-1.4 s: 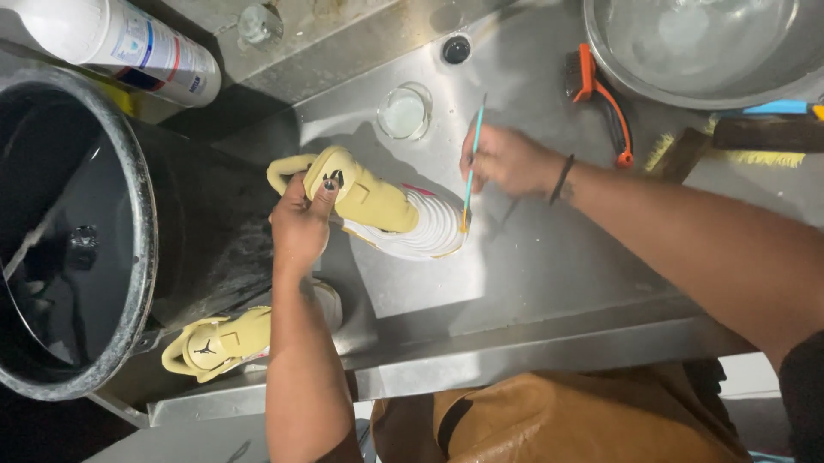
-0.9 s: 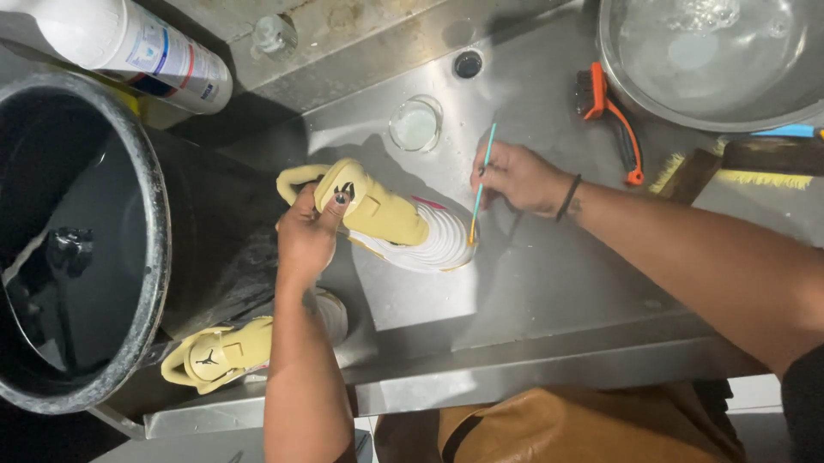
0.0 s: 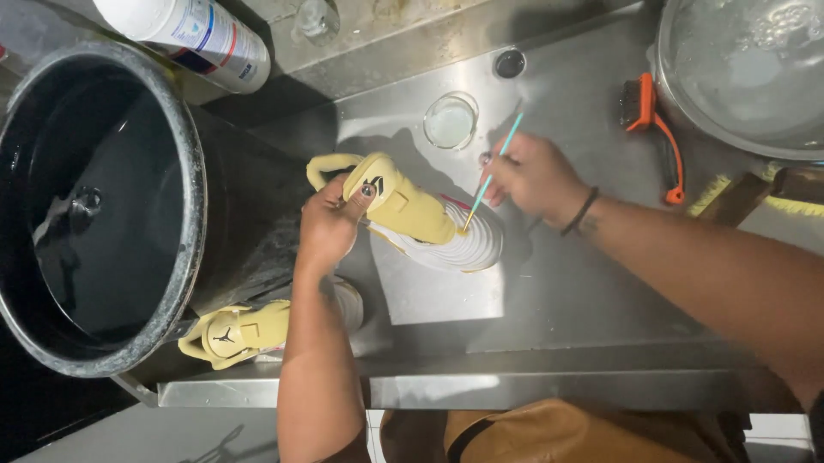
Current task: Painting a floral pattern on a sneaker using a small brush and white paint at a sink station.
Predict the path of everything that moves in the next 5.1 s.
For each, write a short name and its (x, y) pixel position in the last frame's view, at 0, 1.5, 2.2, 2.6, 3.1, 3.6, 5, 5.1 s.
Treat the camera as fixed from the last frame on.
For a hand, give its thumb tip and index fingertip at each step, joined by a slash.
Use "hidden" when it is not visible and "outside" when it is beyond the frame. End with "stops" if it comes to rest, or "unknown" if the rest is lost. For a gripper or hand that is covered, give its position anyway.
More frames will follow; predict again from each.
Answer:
small teal paintbrush: (493, 174) (501, 165) (497, 182) (497, 190) (473, 210) (478, 218) (460, 238) (477, 203)
right hand: (485, 160)/(486, 165) (498, 150)/(497, 153) (495, 163)/(493, 163) (490, 180)/(486, 183) (467, 203)/(464, 205) (475, 212)/(468, 215) (453, 236)/(447, 242) (472, 202)/(464, 201)

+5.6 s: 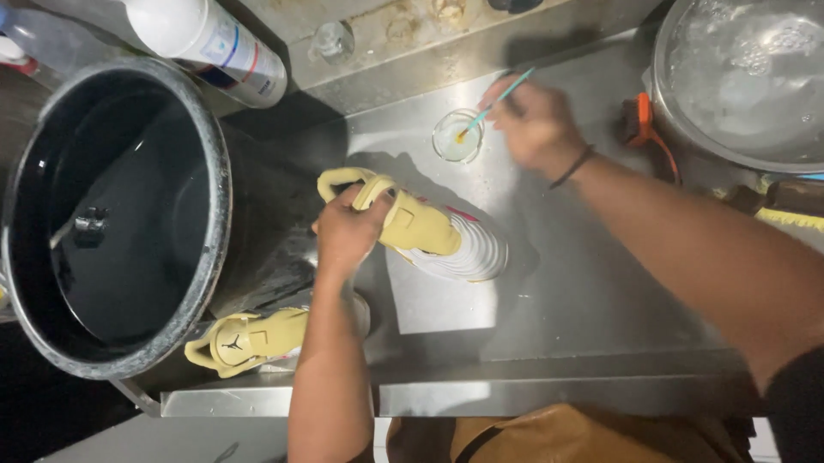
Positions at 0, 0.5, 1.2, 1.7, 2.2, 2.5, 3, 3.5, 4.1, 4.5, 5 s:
yellow and white sneaker with pink flowers: (416, 225) (414, 227) (412, 238) (407, 251) stops
small teal paintbrush: (496, 104) (521, 201) (514, 222) (503, 255) (496, 262) (498, 256) (497, 253) (496, 247) (495, 259) (498, 234) (507, 239)
left hand: (395, 193)/(385, 197) (376, 215)/(377, 212) (370, 230)/(375, 219) (372, 245)/(377, 225) stops
right hand: (495, 102)/(487, 96) (513, 184)/(510, 193) (511, 209)/(505, 215) (497, 246)/(491, 243) (485, 251)/(485, 256) (488, 247)/(487, 251) (491, 242)/(490, 248) (489, 235)/(488, 240) (489, 248)/(487, 254) (487, 218)/(488, 233) (496, 233)/(493, 236)

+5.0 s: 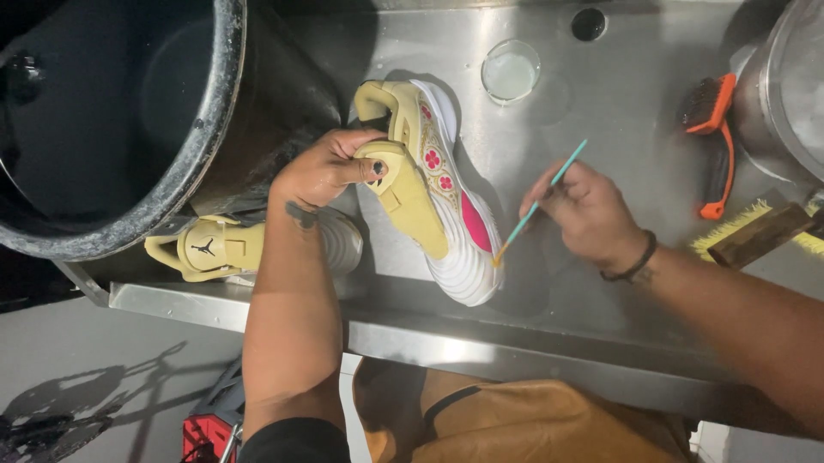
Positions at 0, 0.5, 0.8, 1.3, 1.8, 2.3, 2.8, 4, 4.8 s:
small teal paintbrush: (541, 202) (533, 214) (524, 229) (620, 28) (606, 85) (514, 216) (508, 217) (518, 212) (492, 247)
right hand: (531, 193)/(526, 196) (526, 203)/(521, 209) (514, 214)/(510, 223) (613, 13)/(621, 22) (603, 73)/(599, 82) (507, 206)/(501, 212) (499, 206)/(494, 220) (518, 198)/(509, 207) (488, 239)/(484, 243)

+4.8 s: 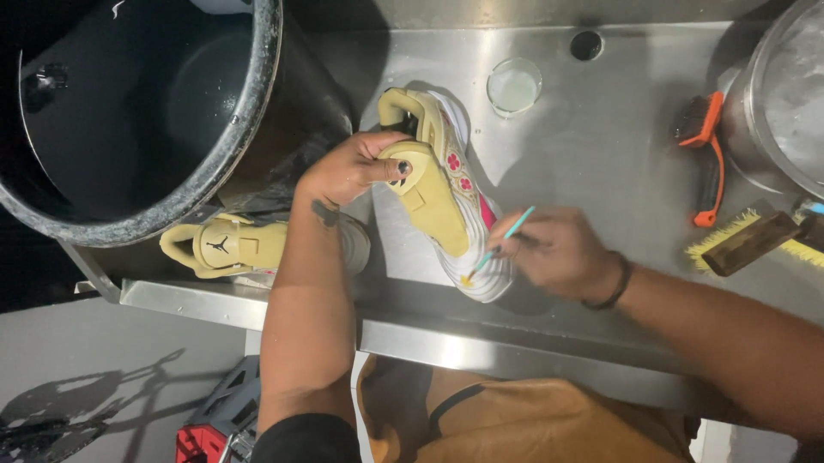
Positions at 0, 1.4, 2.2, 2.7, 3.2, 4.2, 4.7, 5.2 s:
small teal paintbrush: (500, 246) (521, 200) (548, 135) (512, 152) (507, 149) (492, 134) (495, 165) (489, 213)
left hand: (412, 167)/(425, 147) (406, 165)/(418, 151) (403, 164)/(416, 153) (404, 172)/(426, 144) (396, 164)/(417, 135) (386, 169)/(413, 138) (384, 167)/(409, 148) (401, 160)/(411, 152)
right hand: (496, 238)/(492, 242) (520, 181)/(515, 195) (550, 115)/(548, 120) (512, 129)/(514, 143) (503, 126)/(506, 136) (494, 105)/(495, 121) (490, 149)/(490, 160) (485, 205)/(485, 211)

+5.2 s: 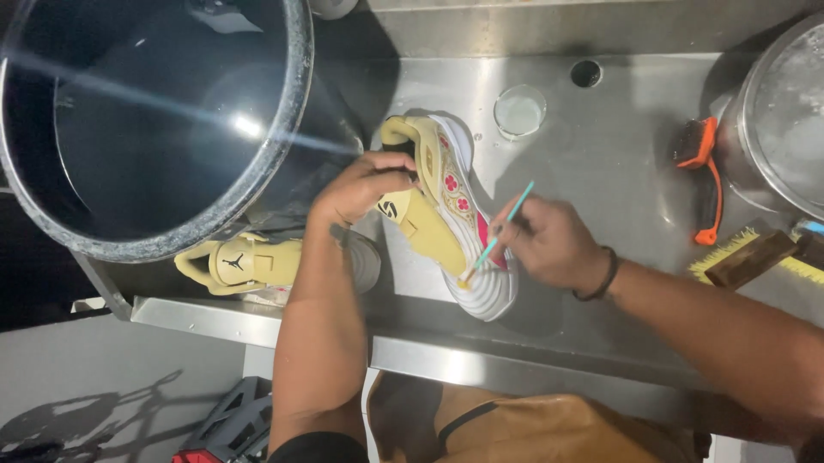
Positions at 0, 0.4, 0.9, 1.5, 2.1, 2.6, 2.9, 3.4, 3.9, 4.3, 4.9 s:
yellow and white sneaker with pink flowers: (447, 215) (448, 216) (454, 211) (456, 195) stops
small teal paintbrush: (498, 233) (517, 215) (592, 80) (548, 189) (545, 193) (538, 181) (534, 186) (533, 189) (532, 195) (525, 186) (529, 184)
left hand: (413, 182)/(422, 174) (417, 180)/(423, 177) (424, 173)/(443, 163) (424, 162)/(444, 148) (433, 158)/(438, 136) (431, 158)/(433, 139) (428, 159)/(429, 141) (426, 154)/(430, 139) stops
right hand: (495, 225)/(494, 231) (509, 206)/(504, 215) (593, 69)/(595, 72) (548, 184)/(548, 183) (547, 180)/(540, 179) (540, 166)/(535, 168) (537, 172)/(533, 172) (533, 174)/(532, 176) (531, 182)/(528, 181) (529, 176)/(527, 172) (531, 169)/(531, 168)

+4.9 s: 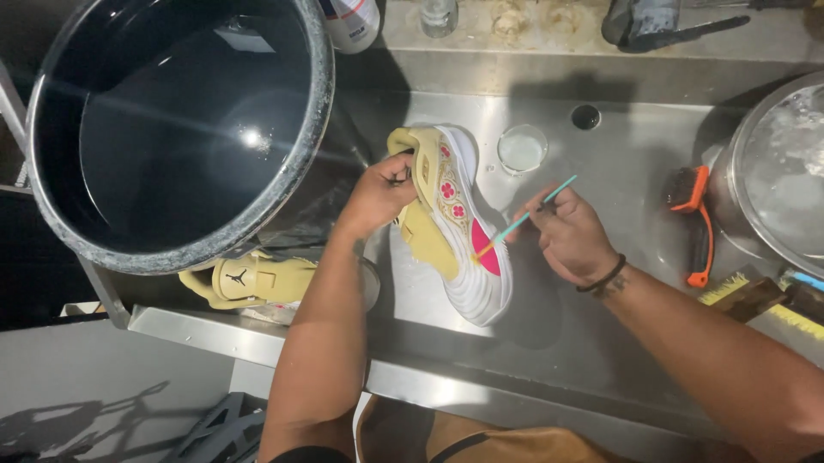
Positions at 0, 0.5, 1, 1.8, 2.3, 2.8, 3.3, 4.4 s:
small teal paintbrush: (525, 217) (524, 219) (526, 220) (520, 208) (518, 217) (513, 225) (511, 219) (735, 14)
right hand: (528, 204)/(528, 203) (528, 203)/(526, 207) (526, 208)/(526, 207) (522, 195)/(521, 197) (526, 203)/(522, 209) (516, 212)/(515, 216) (514, 206)/(512, 210) outside

